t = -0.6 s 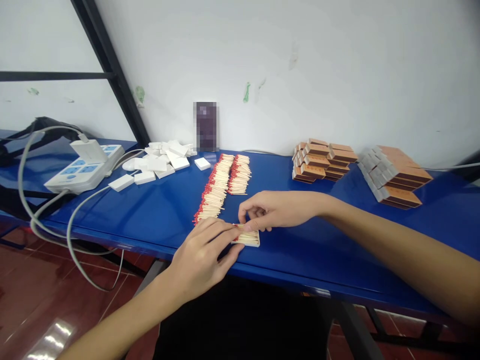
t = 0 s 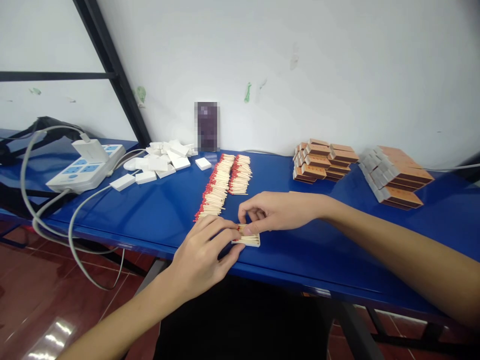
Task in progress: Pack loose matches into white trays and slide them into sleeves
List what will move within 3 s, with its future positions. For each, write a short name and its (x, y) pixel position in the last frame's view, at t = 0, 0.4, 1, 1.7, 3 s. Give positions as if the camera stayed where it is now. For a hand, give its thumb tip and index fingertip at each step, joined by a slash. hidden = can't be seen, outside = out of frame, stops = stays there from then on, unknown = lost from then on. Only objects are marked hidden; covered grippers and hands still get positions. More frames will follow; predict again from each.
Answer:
left hand: (241, 243)/(245, 240) (241, 242)/(243, 232) (240, 241)/(240, 232) (240, 244)/(245, 240) (241, 245)/(250, 237)

